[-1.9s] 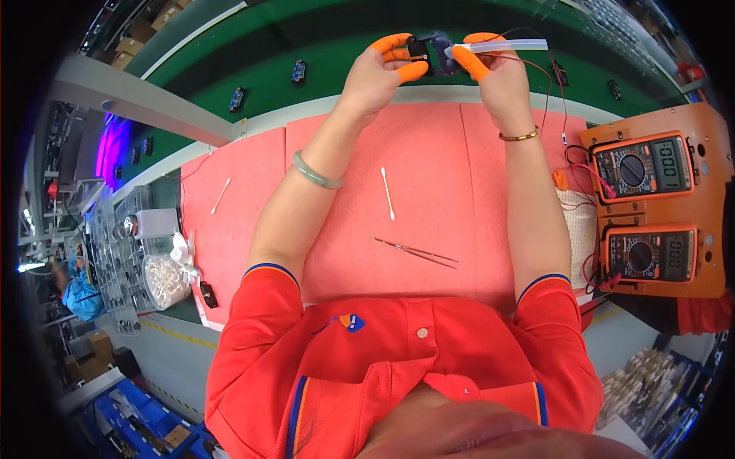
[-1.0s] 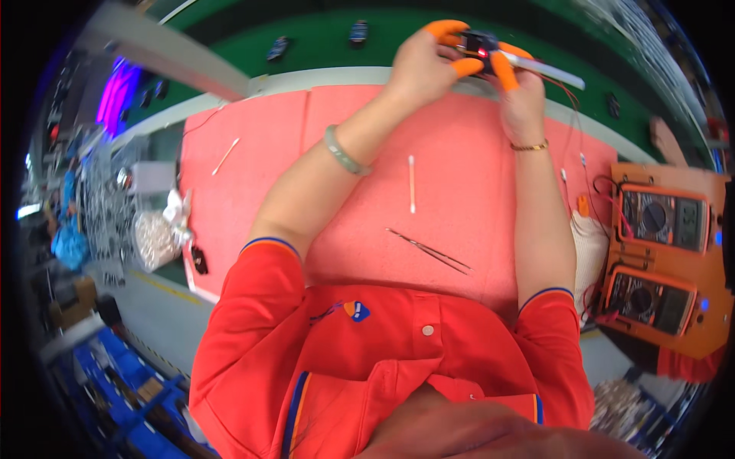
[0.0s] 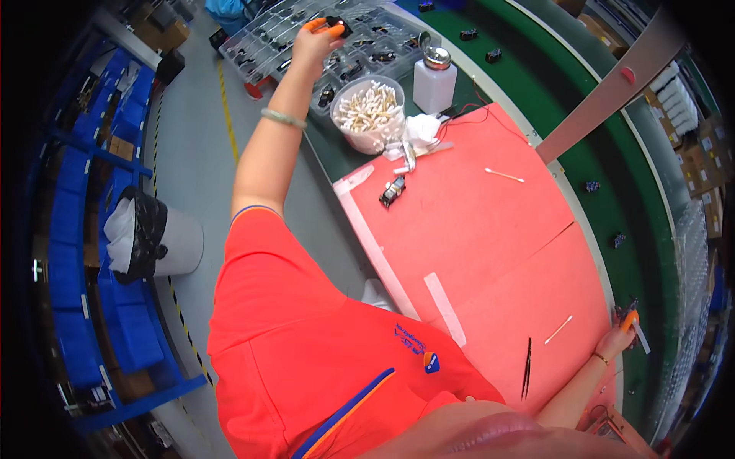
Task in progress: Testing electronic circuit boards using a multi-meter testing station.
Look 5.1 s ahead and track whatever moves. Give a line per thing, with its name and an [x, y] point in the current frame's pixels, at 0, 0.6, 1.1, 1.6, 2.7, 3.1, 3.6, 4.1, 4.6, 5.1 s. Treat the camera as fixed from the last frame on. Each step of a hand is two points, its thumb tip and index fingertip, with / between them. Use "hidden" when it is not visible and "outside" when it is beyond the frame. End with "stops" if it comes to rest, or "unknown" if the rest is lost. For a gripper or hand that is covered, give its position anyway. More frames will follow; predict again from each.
test fixture with white tube and wires: [628, 312] [625, 324] [629, 318] [631, 301] [627, 300] [635, 318] [638, 309] stops
small black circuit module: [393, 192] [393, 192] [399, 191] [625, 288] [628, 292] [552, 192] [499, 163] stops
small black circuit module: [618, 240] [618, 240] [618, 240] [618, 240] [618, 240] [618, 240] [618, 240] [641, 293] [640, 301] [647, 304]
small black circuit module: [593, 186] [593, 186] [593, 186] [593, 186] [593, 186] [593, 186] [593, 186] [593, 186] [609, 228] [618, 260]
left hand: [342, 30]/[328, 20] outside [396, 200]/[404, 174] [616, 293]/[621, 279] [617, 302]/[623, 283] [542, 189]/[547, 169] [595, 233]/[609, 240] [630, 292]/[637, 291] [639, 291]/[648, 287] [620, 265]/[628, 265]
right hand: [630, 318]/[632, 310] [624, 323]/[628, 315] [632, 319]/[633, 308] [632, 310]/[638, 303] [630, 308]/[635, 299] [641, 322]/[644, 315] [638, 314]/[640, 310] [643, 317]/[647, 311] [640, 310]/[645, 303] [640, 307]/[644, 303]

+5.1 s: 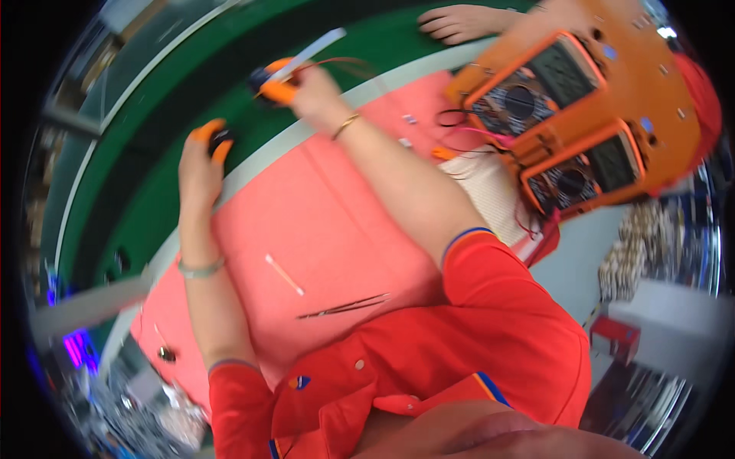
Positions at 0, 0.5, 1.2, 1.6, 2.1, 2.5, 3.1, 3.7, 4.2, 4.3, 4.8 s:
test fixture with white tube and wires: [266, 83] [261, 90] [254, 93] [259, 85] [250, 106] [280, 72] [293, 62] [274, 79] [258, 87] [255, 90] [254, 98]
small black circuit module: [257, 80] [249, 90] [247, 113] [234, 120] [253, 120] [237, 103] [267, 95] hidden hidden hidden hidden
small black circuit module: [218, 140] [231, 116] [234, 111] [221, 111] [242, 102] [274, 75] [286, 67] [264, 80] [247, 87] [244, 89] [240, 117]
small black circuit module: [122, 259] [122, 259] [122, 259] [122, 259] [122, 259] [122, 259] [122, 259] [154, 202] [241, 135] [242, 132] [203, 143]
left hand: [219, 144]/[218, 125] [227, 124]/[230, 113] [233, 125]/[239, 114] [219, 124]/[226, 113] [234, 119]/[235, 109] [219, 123]/[208, 95] [264, 102]/[250, 91] [161, 201]/[146, 188] [228, 135]/[231, 122] stops
right hand: [267, 88]/[267, 75] [259, 105]/[255, 85] [258, 105]/[252, 88] [261, 90]/[251, 86] [252, 110]/[248, 91] [283, 70]/[279, 56] [296, 62]/[290, 49] [275, 81]/[271, 65] [259, 96]/[260, 78] [259, 98]/[259, 81] [255, 96]/[248, 86]

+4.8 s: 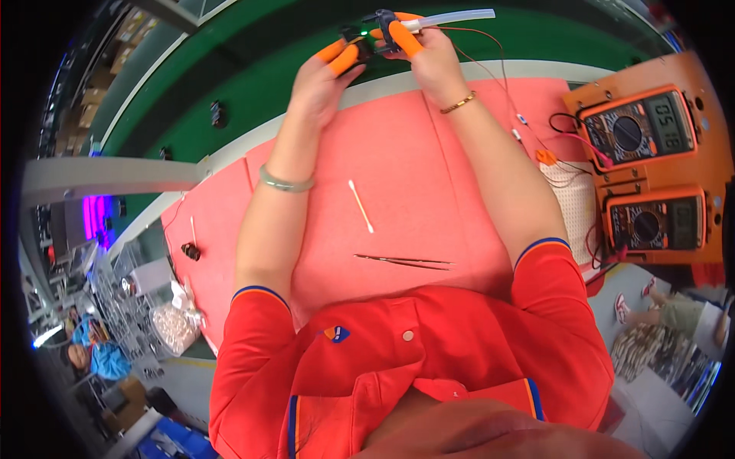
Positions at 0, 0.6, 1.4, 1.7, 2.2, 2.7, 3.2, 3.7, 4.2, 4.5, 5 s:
test fixture with white tube and wires: [389, 31] [385, 40] [426, 21] [428, 20] [445, 18] [413, 24] [393, 30] [395, 35] [392, 34] [381, 31] [426, 20]
small black circuit module: [363, 46] [367, 39] [372, 30] [365, 29] [502, 31] stops
small black circuit module: [350, 36] [348, 44] [393, 25] [404, 23] [419, 22] [462, 14] [453, 24] [402, 47] [375, 44] [355, 43] [308, 44]
small black circuit module: [217, 112] [217, 112] [217, 112] [217, 112] [217, 112] [340, 34] [396, 44] [383, 37] [353, 38] [348, 39] [388, 25]
left hand: [348, 51]/[352, 41] [360, 53]/[360, 42] [354, 47]/[355, 24] [344, 42]/[361, 27] [372, 40]/[351, 22] [326, 58]/[320, 43] [364, 63]/[365, 51] [367, 57]/[372, 44] [360, 51]/[364, 41] [365, 53]/[365, 46] [346, 43]/[353, 26]
right hand: [393, 29]/[386, 19] [392, 34]/[386, 28] [430, 15]/[424, 7] [436, 18]/[432, 14] [450, 15]/[448, 11] [408, 25]/[415, 18] [392, 31]/[398, 24] [396, 25]/[393, 31] [392, 30]/[386, 28] [389, 31]/[387, 24] [432, 17]/[427, 11]

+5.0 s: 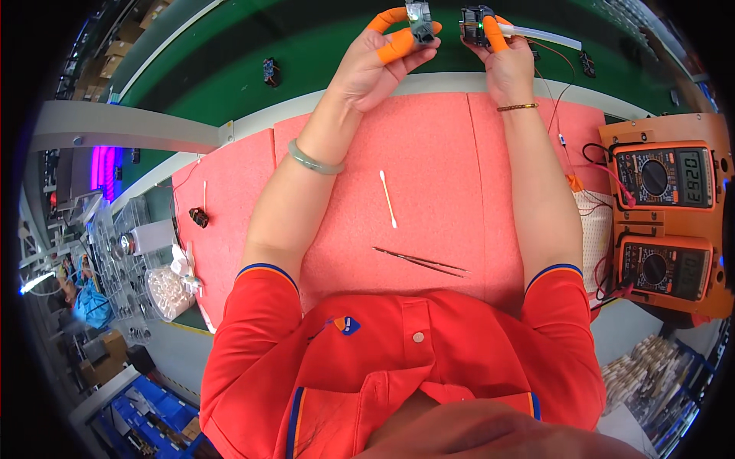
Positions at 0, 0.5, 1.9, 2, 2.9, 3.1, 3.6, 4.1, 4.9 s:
test fixture with white tube and wires: [482, 25] [487, 28] [436, 30] [455, 33] [470, 24] [486, 28] [476, 29] [480, 29] [454, 25]
small black circuit module: [419, 22] [432, 34] hidden hidden hidden hidden hidden hidden [575, 62]
small black circuit module: [470, 24] [477, 29] [466, 57] [459, 55] [415, 32] [422, 26] [423, 30] [545, 47] [545, 47]
small black circuit module: [270, 71] [270, 71] [448, 39] [440, 45] [459, 24] [475, 28] [465, 30] [467, 32] [463, 23]
small black circuit module: hidden hidden hidden hidden [201, 109] [201, 109] [201, 109] [201, 109] [502, 54]
left hand: [404, 31]/[412, 16] [441, 50]/[423, 33] [414, 52]/[419, 40] [405, 47]/[411, 36] [409, 41]/[408, 28] [413, 38]/[414, 21] [419, 39]/[415, 33] [298, 38]/[293, 37] [402, 45]/[405, 33]
right hand: [489, 23]/[484, 16] [496, 22]/[492, 17] [440, 31]/[440, 30] [455, 29]/[449, 29] [472, 23]/[471, 15] [490, 24]/[488, 16] [479, 26]/[478, 16] [483, 25]/[483, 15] [448, 26]/[456, 18]

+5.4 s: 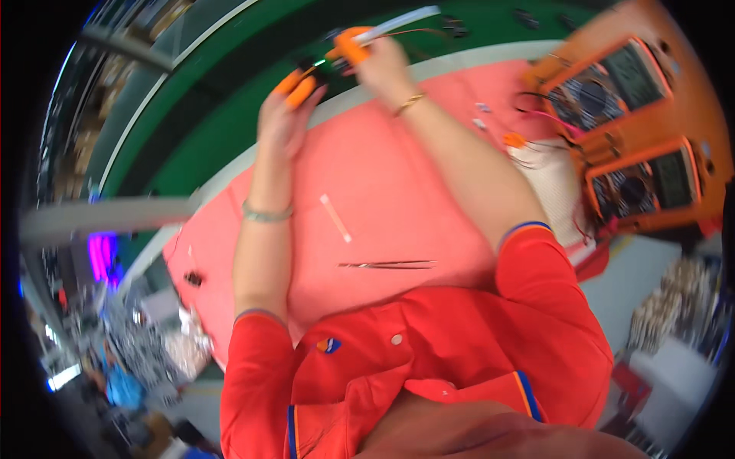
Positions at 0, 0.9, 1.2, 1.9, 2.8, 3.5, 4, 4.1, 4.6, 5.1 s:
test fixture with white tube and wires: [342, 46] [366, 39] [365, 41] [366, 40] [347, 46] [340, 54] [339, 56] [334, 58] [381, 34] [371, 39]
small black circuit module: [322, 73] [314, 63] [300, 62] [449, 24] stops
small black circuit module: [307, 67] [314, 56] [321, 58] [316, 62] [392, 32] hidden hidden hidden [214, 116] [268, 85]
small black circuit module: hidden [154, 193] [154, 193] hidden [340, 59] [300, 72] [295, 77] [288, 83] [336, 49] [330, 55]
left hand: [300, 85]/[302, 71] [304, 73]/[301, 57] [290, 74]/[294, 59] [178, 148]/[177, 142] [322, 79]/[321, 63] [328, 79]/[326, 65] [334, 82]/[326, 67] [336, 84]/[329, 70] [314, 70]/[313, 55] [307, 73]/[299, 68]
right hand: [340, 43]/[336, 44] [364, 35]/[365, 26] [370, 36]/[370, 28] [365, 32]/[364, 24] [343, 45]/[348, 39] [342, 46]/[342, 41] [339, 49]/[339, 45] [331, 56]/[333, 45] [383, 28]/[384, 22] [373, 32]/[374, 26]

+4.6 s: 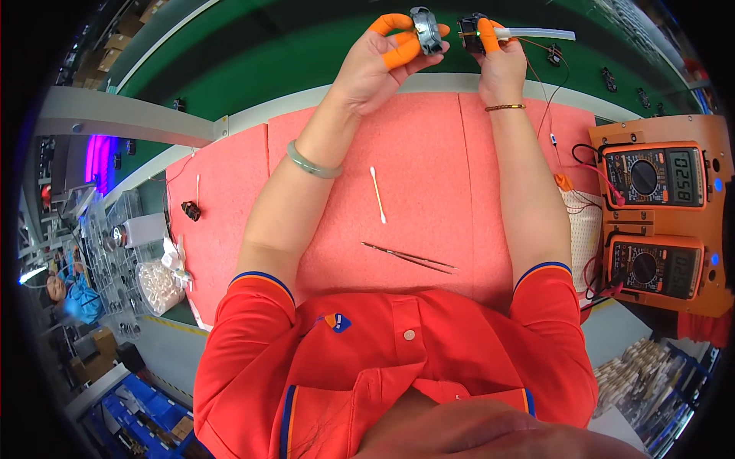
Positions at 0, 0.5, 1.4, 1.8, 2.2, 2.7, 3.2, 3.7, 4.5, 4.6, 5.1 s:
test fixture with white tube and wires: [478, 33] [468, 34] [426, 47] [434, 33] [433, 32] [421, 37] [417, 36] [427, 31] [449, 31] [449, 32] [422, 34]
small black circuit module: [426, 31] [386, 29] [393, 44] hidden hidden hidden hidden hidden hidden hidden hidden
small black circuit module: [467, 33] [464, 36] [381, 65] [416, 39] [482, 29] [466, 61] [414, 52] [389, 36] [377, 40] [367, 37] hidden
small black circuit module: [178, 104] [178, 104] [178, 104] [227, 67] [288, 34] [468, 43] [411, 33] [412, 35] [430, 36] [432, 34] [481, 40]
left hand: [416, 39]/[420, 25] [392, 39]/[384, 31] [405, 36]/[393, 34] [223, 58]/[225, 55] [279, 41]/[272, 33] [394, 43]/[403, 36] [390, 39]/[398, 33] [389, 32]/[390, 24] [373, 33]/[374, 22] [366, 37]/[364, 25] [398, 40]/[396, 28]
right hand: [484, 29]/[485, 24] [474, 28]/[475, 23] [433, 48]/[425, 36] [444, 35]/[431, 20] [436, 35]/[429, 21] [424, 41]/[423, 36] [419, 46]/[420, 36] [432, 39]/[434, 28] [480, 40]/[457, 23] [459, 36]/[453, 27] [420, 51]/[427, 28]

